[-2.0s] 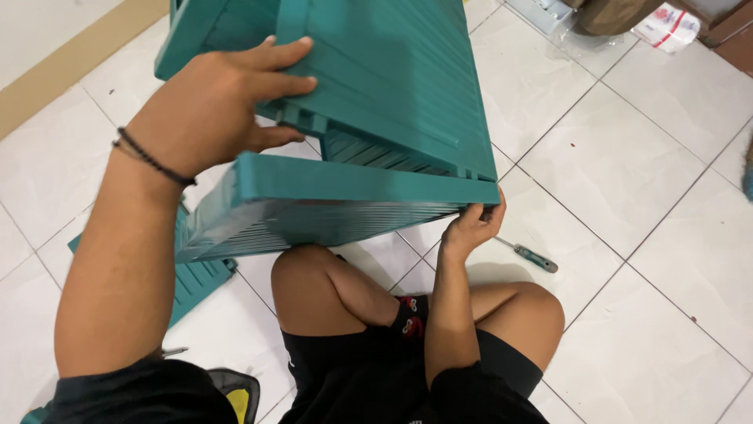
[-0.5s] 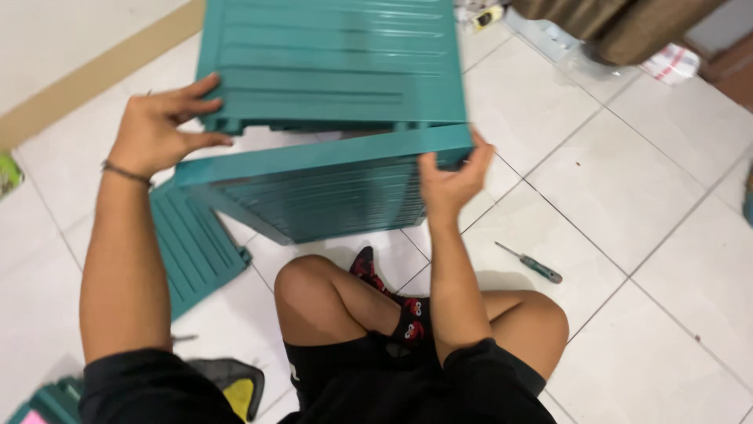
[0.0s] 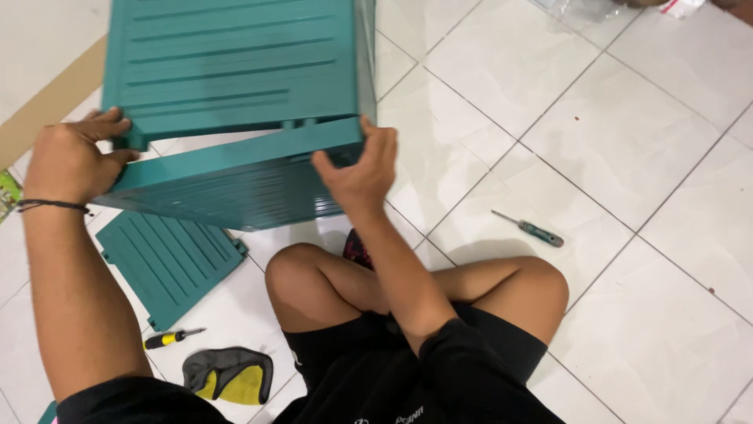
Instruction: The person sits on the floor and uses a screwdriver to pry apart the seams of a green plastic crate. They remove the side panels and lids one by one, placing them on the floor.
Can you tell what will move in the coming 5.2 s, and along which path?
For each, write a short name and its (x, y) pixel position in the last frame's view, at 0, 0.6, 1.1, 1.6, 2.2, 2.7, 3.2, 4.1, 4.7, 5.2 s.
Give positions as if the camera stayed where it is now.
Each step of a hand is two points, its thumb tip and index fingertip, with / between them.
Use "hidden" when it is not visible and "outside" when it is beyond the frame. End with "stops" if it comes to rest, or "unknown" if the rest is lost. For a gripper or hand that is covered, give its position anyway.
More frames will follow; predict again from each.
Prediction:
large green ribbed lid panel: (241, 179) (221, 171) (234, 154) (229, 155) (223, 150) (221, 152) (222, 156) (217, 154) (219, 154) (225, 150)
green-handled screwdriver: (532, 230) (532, 230) (514, 204) (397, 140) (377, 133) (372, 141) (367, 153) (368, 147) (360, 163) (364, 168)
green plastic crate: (241, 59) (298, 75) stops
left hand: (142, 149)/(132, 124) (358, 160)/(329, 125) (333, 140)/(311, 126) (303, 140)/(309, 142) (301, 149)/(310, 141) (300, 159)/(315, 148) (299, 164)/(313, 155) (295, 169)/(313, 157) (323, 170)/(310, 150) (327, 171)/(315, 148)
right hand: (320, 149)/(363, 121) (476, 186)/(484, 168) (522, 217)/(519, 208) (408, 178)/(389, 155) (389, 166)/(380, 150) (384, 178)/(376, 157) (380, 191)/(371, 170) (379, 172)/(374, 166) (373, 183)/(364, 172) (372, 186)/(368, 183)

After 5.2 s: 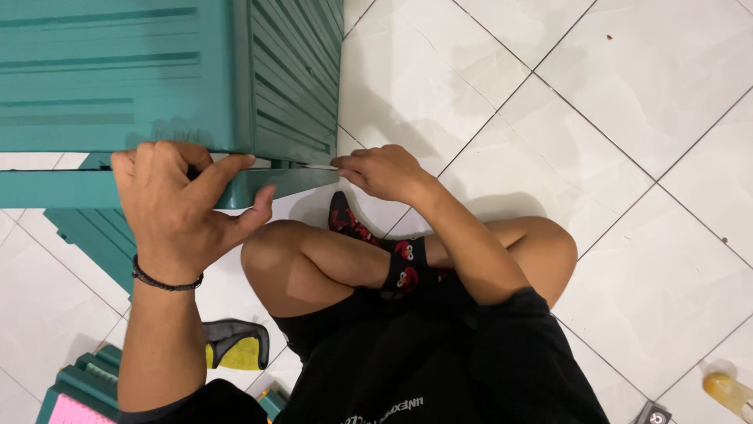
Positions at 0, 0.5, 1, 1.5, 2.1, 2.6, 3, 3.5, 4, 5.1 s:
large green ribbed lid panel: (100, 190) (95, 210) (101, 204) (103, 199) (82, 214) (62, 187) (61, 190) (64, 194) (55, 194) (34, 167)
green-handled screwdriver: (324, 167) (311, 176) (340, 170) (333, 168) (320, 180) (309, 172) (307, 173) (320, 169) (325, 179) (314, 171)
left hand: (267, 188)/(244, 164) (280, 203)/(250, 161) (251, 191)/(246, 154) (243, 195)/(246, 156) (235, 193)/(232, 155) (226, 194)/(227, 192) (230, 198)/(231, 196) (223, 201)/(224, 199) (216, 181)/(189, 188) (209, 182)/(174, 211)
right hand: (342, 174)/(338, 167) (321, 189)/(321, 174) (356, 174)/(351, 169) (345, 172)/(341, 167) (328, 191)/(327, 188) (318, 178)/(314, 169) (322, 170)/(323, 170) (328, 173)/(330, 171) (334, 184)/(334, 183) (329, 168)/(331, 170)

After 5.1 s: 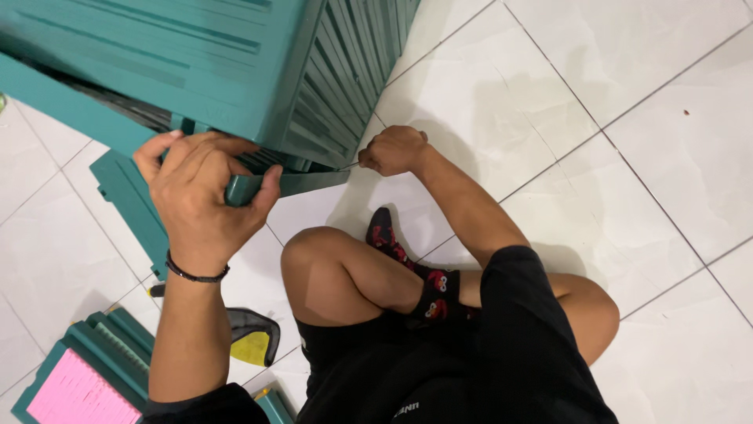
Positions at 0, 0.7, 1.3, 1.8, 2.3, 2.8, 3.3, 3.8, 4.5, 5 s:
large green ribbed lid panel: (112, 124) (96, 127) (83, 148) (102, 155) (58, 199) (76, 234) (79, 233) (78, 254) (71, 248) (31, 179)
green-handled screwdriver: (353, 165) (336, 170) (330, 185) (369, 198) (452, 191) (456, 192) (458, 190) (450, 194) (453, 197) (478, 184)
left hand: (271, 164)/(234, 189) (254, 163)/(217, 183) (247, 160)/(216, 188) (236, 180)/(206, 206) (114, 218)/(96, 247) outside (8, 314)/outside (34, 365)/(37, 359) (74, 384)/(73, 369) (86, 291)/(68, 270)
right hand: (369, 164)/(370, 166) (345, 177)/(345, 174) (326, 197)/(319, 195) (370, 213)/(365, 208) (442, 202)/(443, 195) (445, 206)/(447, 204) (445, 205)/(449, 202) (441, 210)/(449, 197) (449, 205)/(461, 185) (336, 218)/(332, 162)

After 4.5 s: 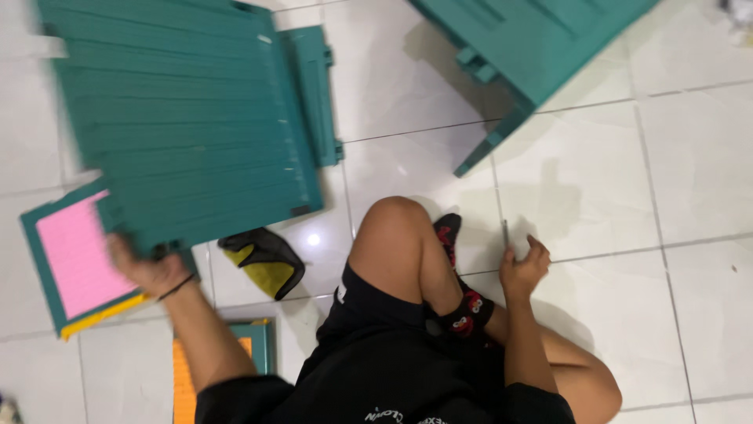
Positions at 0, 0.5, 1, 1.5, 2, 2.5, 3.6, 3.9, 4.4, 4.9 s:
large green ribbed lid panel: (182, 118) (256, 50) outside outside outside outside outside stops
green-handled screwdriver: (507, 241) (537, 242) stops
left hand: (113, 241)/(111, 227) (209, 165)/(194, 138) (484, 121)/(510, 76) (664, 239)/(664, 229) (705, 265)/(702, 239) (686, 253)/(688, 235) (514, 164)/(534, 154) (507, 82)/(543, 46) (527, 17)/outside (534, 26)/(566, 8)
right hand: (511, 247)/(530, 235) (507, 214)/(524, 166) outside outside/(704, 416) outside/(751, 420) (735, 401)/(722, 400) (582, 184)/(610, 170) (543, 137)/(576, 113) (521, 107)/(576, 68) (541, 241)/(572, 234)

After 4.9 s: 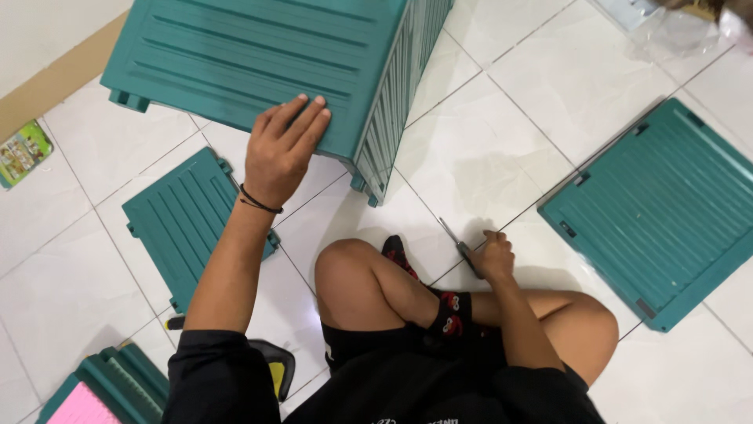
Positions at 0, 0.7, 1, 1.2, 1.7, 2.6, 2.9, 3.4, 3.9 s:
green-handled screwdriver: (464, 250) (470, 227) (493, 171) (435, 152) (358, 120) (404, 14) (409, 129) (419, 113) (437, 75)
green plastic crate: (294, 65) (294, 65) (294, 65) (294, 65) (270, 145) outside outside stops
green ribbed side panel with tabs: (253, 59) (253, 59) (253, 59) (253, 59) (253, 59) (253, 59) (276, 43) (283, 43) (275, 45)
left hand: (311, 128)/(323, 110) (316, 186)/(315, 158) (303, 258)/(290, 232) (286, 318)/(279, 300) (308, 349)/(291, 331) (238, 300)/(214, 296) (219, 167)/(224, 157) (229, 131)/(222, 131) (213, 144)/(213, 144)
right hand: (466, 251)/(487, 232) (467, 237)/(480, 229) (476, 186)/(488, 177) (410, 157)/(425, 132) (347, 140)/(350, 102) (398, 47)/(395, 13) (410, 145)/(400, 110) (418, 133)/(410, 99) (434, 94)/(429, 58)

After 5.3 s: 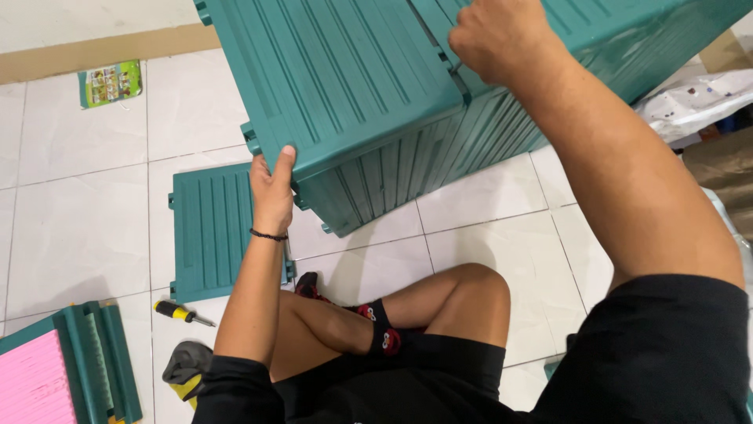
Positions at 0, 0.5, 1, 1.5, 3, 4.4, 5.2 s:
green-handled screwdriver: (456, 67) (464, 61) (473, 58) outside (437, 1) outside outside
green ribbed side panel with tabs: (335, 71) (332, 64) (338, 58) (332, 35) (292, 31) outside (238, 4)
left hand: (288, 150)/(286, 141) (285, 150)/(285, 141) (278, 151)/(282, 145) (287, 155)/(288, 146) (201, 125)/(175, 114) (214, 65)/(197, 80) (172, 78)/(167, 86)
right hand: (483, 42)/(482, 46) (490, 41)/(478, 28) (495, 39)/(498, 35) outside (450, 25)/outside outside outside

